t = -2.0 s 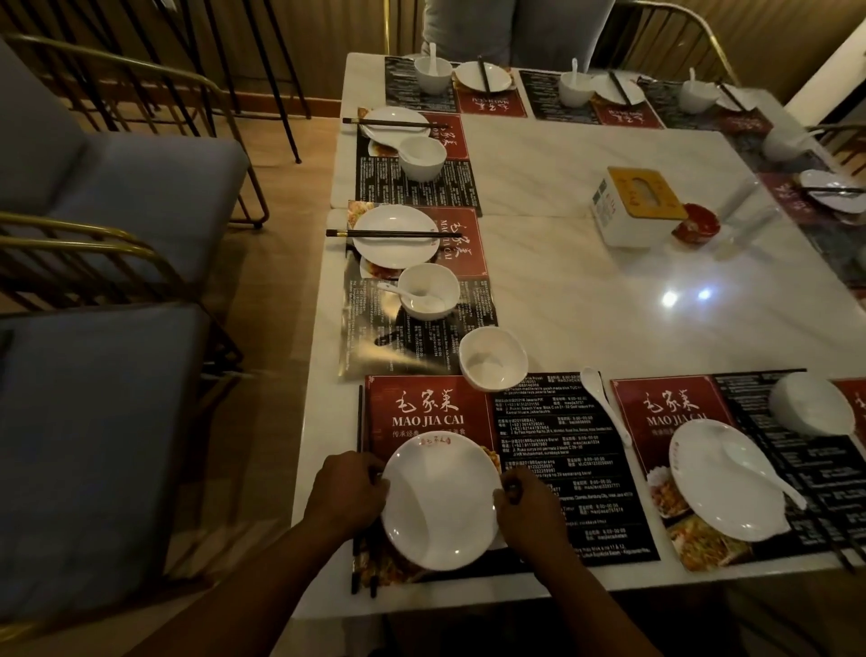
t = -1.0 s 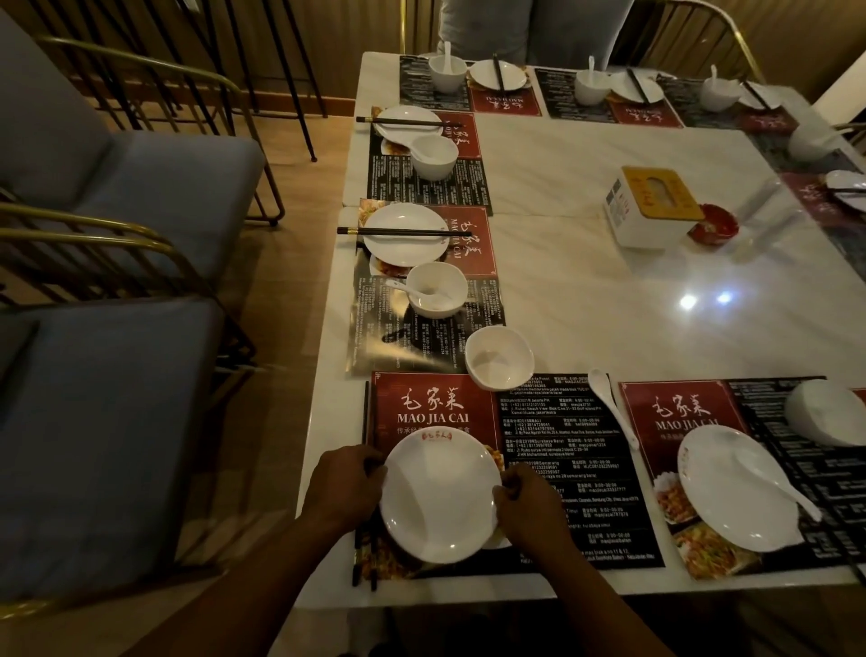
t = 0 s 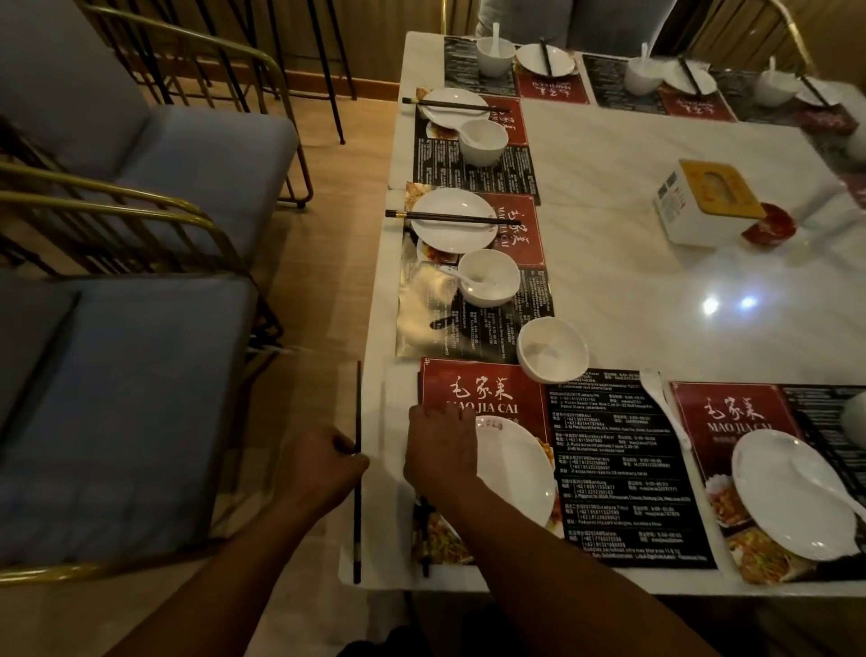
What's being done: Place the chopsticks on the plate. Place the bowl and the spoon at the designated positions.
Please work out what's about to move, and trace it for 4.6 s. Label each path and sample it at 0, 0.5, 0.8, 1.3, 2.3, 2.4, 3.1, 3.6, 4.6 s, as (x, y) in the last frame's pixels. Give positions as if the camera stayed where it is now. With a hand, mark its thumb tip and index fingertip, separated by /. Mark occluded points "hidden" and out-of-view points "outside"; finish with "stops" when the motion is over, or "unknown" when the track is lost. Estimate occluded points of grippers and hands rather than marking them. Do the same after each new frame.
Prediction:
black chopstick: (359, 471) (407, 467) (437, 474) (485, 490) (493, 483) (493, 484) (492, 484) (504, 481) (504, 481)
black chopstick: (424, 471) (500, 471) (504, 482) (503, 482) (498, 483) (498, 484) (498, 485) (510, 481) (510, 481)
small white bowl: (552, 350) (552, 350) (552, 350) (552, 350) (552, 350) (552, 350) (552, 350) (552, 350) (570, 366)
left hand: (365, 460)/(360, 456) (413, 453)/(407, 448) (440, 459)/(438, 456) (486, 477)/(486, 484) (434, 459)/(431, 442) (435, 460)/(433, 442) (440, 461)/(438, 447) (445, 449)/(445, 437) (558, 371)/(559, 365)
right hand: (414, 453)/(420, 420) (495, 434)/(497, 421) (495, 449)/(500, 435) (531, 462)/(527, 458) (483, 486)/(500, 470) (483, 485)/(500, 469) (485, 487)/(501, 469) (531, 468)/(537, 463) (598, 361)/(590, 353)

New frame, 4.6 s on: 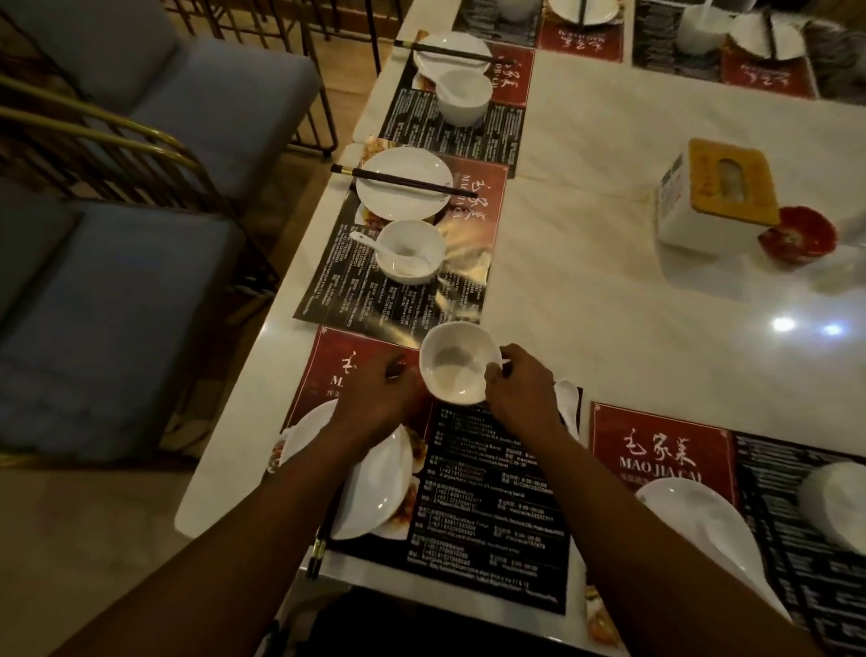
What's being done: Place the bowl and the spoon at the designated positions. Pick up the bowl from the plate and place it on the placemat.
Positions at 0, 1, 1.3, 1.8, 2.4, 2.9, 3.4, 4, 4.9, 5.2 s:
small white bowl: (460, 363) (485, 465) stops
white ceramic spoon: (568, 408) (568, 408) (568, 408) (570, 420) (525, 460) (483, 492) (481, 484) stops
left hand: (422, 367)/(428, 360) (447, 473)/(456, 430) (444, 470)/(455, 428) (443, 441)/(445, 413) (444, 444)/(446, 418) (420, 451)/(429, 432) (413, 449)/(422, 430) (442, 451)/(449, 424) (446, 458)/(455, 426) (469, 426)/(478, 400)
right hand: (493, 364)/(493, 353) (527, 466)/(514, 464) (525, 462)/(511, 463) (576, 447)/(582, 433) (524, 488)/(525, 475) (476, 504)/(485, 514) (475, 498)/(496, 511) (511, 493)/(526, 498) (523, 468)/(517, 455) (570, 497)/(568, 487)

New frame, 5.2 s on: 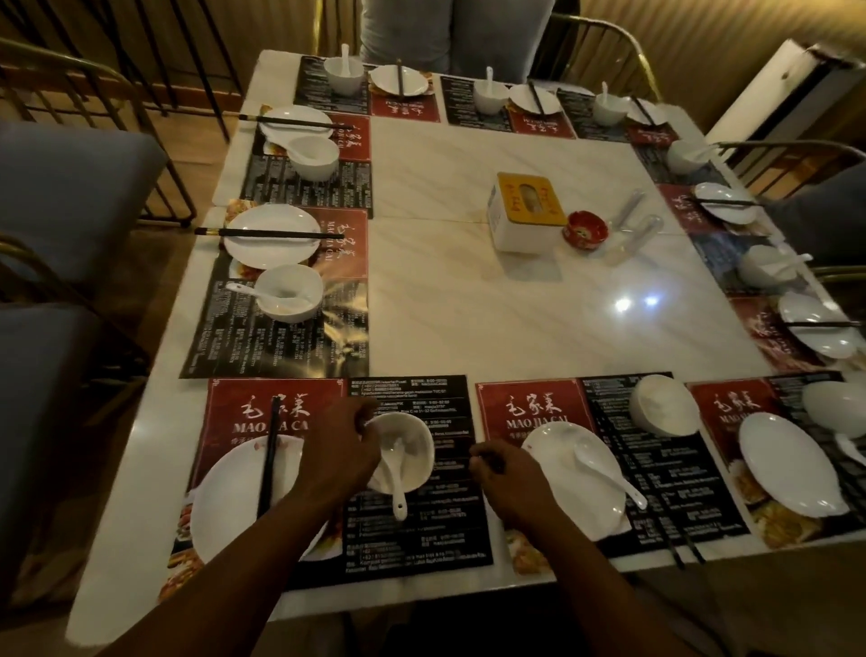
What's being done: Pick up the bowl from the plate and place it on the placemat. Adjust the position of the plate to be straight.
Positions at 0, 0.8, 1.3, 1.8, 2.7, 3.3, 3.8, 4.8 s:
white plate: (574, 481) (574, 481) (587, 481) (592, 479) (584, 481) (579, 481) (579, 481) (569, 487)
white ceramic spoon: (608, 473) (608, 473) (608, 473) (608, 473) (615, 470) (645, 456) (682, 457) (698, 465)
left hand: (374, 424)/(377, 400) (531, 434)/(527, 431) (550, 463)/(536, 443) (648, 415)/(629, 388) (546, 455)/(533, 433) (585, 473)/(575, 449) (570, 475)/(558, 448) (518, 494)/(504, 462)
right hand: (471, 458)/(468, 452) (633, 440)/(624, 438) (629, 479)/(633, 475) (682, 414)/(682, 406) (637, 455)/(634, 450) (671, 495)/(671, 478) (691, 497)/(699, 494) (611, 469)/(597, 452)

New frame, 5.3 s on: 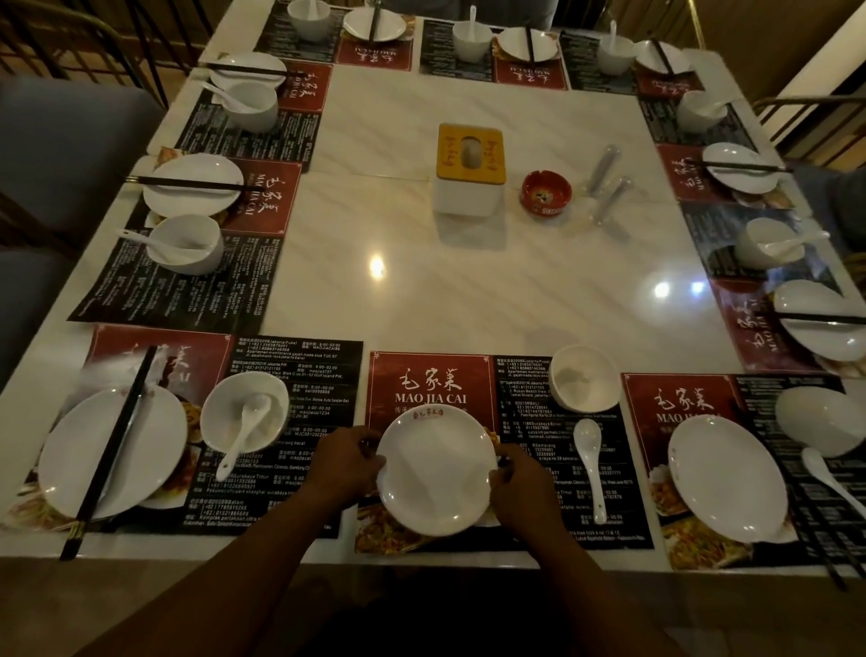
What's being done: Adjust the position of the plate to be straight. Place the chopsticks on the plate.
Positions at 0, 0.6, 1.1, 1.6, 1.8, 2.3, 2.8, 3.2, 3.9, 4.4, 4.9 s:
black chopstick: (518, 474) hidden hidden (521, 469) (510, 474) (438, 471) (431, 477) (434, 477) stops
black chopstick: (541, 474) (541, 474) (541, 474) (541, 474) (541, 474) (541, 474) (546, 481) (546, 482) (457, 468) (443, 470) (439, 471)
left hand: (383, 457)/(382, 435) (382, 449)/(384, 428) (381, 450)/(382, 430) (395, 431)/(399, 419) (430, 421)/(423, 407) (439, 429)/(435, 410) (438, 436)/(428, 425) (444, 432)/(436, 430) (420, 414)/(411, 412) (386, 431)/(386, 414) (387, 439)/(390, 421)
right hand: (495, 471)/(490, 447) (493, 468)/(494, 467) (493, 465)/(494, 462) (527, 487)/(526, 475) (505, 475)/(508, 480) (476, 469)/(479, 463) (544, 493)/(540, 473) (547, 490)/(540, 476) (460, 487)/(462, 468) (446, 475)/(454, 464) (431, 486)/(446, 466)

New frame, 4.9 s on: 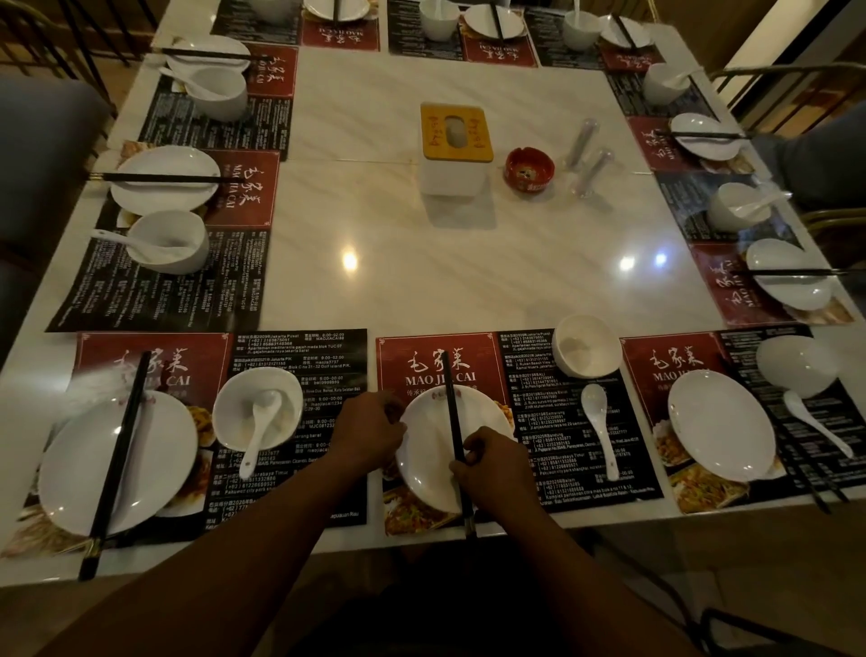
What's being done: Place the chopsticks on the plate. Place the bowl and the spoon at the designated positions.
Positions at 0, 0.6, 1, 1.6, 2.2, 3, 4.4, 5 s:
small white bowl: (586, 347) (586, 347) (586, 347) (586, 347) (582, 348) (561, 391) (566, 386) (566, 386)
white ceramic spoon: (599, 427) (599, 427) (599, 427) (599, 427) (599, 427) (599, 427) (617, 403) (566, 408)
left hand: (404, 423)/(404, 405) (403, 424)/(403, 406) (404, 420)/(401, 403) (455, 385)/(454, 373) (525, 365)/(529, 359) (534, 409)/(537, 374) (522, 391)/(518, 368) (520, 388)/(524, 367)
right hand: (452, 463)/(464, 443) (451, 461)/(464, 443) (453, 458)/(468, 444) (610, 404)/(607, 405) (610, 334)/(605, 330) (585, 380)/(576, 377) (619, 424)/(620, 420) (579, 420)/(584, 420)

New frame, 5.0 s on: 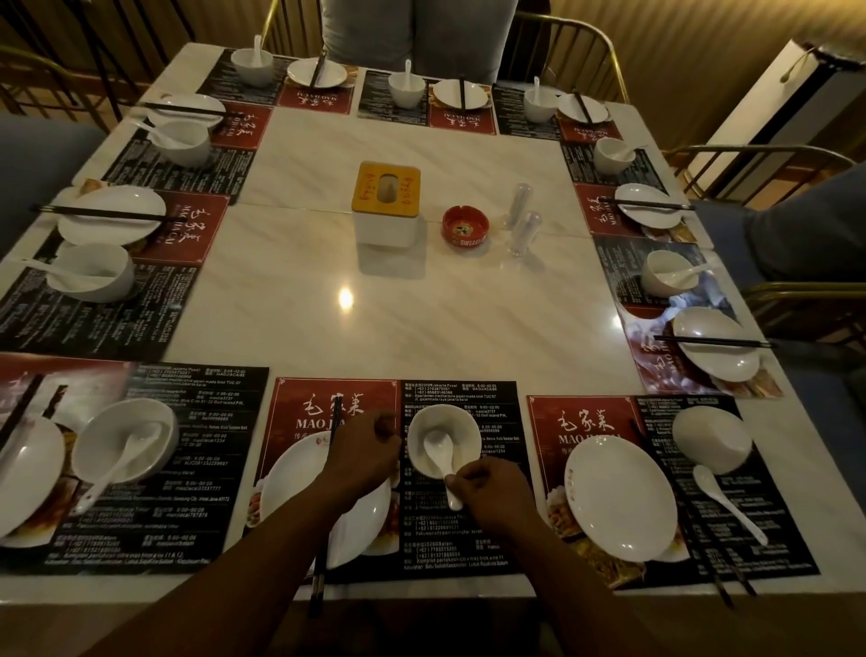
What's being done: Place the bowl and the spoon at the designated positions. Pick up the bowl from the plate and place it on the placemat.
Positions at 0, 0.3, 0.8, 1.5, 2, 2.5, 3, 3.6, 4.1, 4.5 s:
small white bowl: (444, 440) (444, 440) (445, 441) (444, 443) (423, 441) stops
white plate: (621, 499) (621, 499) (621, 499) (621, 499) (621, 499) (621, 499) (622, 498) (608, 498) (607, 512) (609, 512)
left hand: (395, 440)/(403, 418) (397, 441)/(405, 427) (412, 440)/(412, 415) (412, 450)/(415, 420) (492, 412)/(497, 395) (587, 416)/(582, 402) (583, 497)/(556, 486) (579, 521)/(558, 500) (567, 481)/(559, 468) (565, 482)/(561, 467)
right hand: (449, 478)/(456, 478) (449, 478)/(464, 476) (481, 451)/(486, 441) (478, 449)/(479, 435) (581, 488)/(580, 481) (705, 436)/(706, 432) (664, 446)/(659, 450) (634, 442)/(623, 439) (666, 499)/(660, 492) (670, 501)/(668, 497)

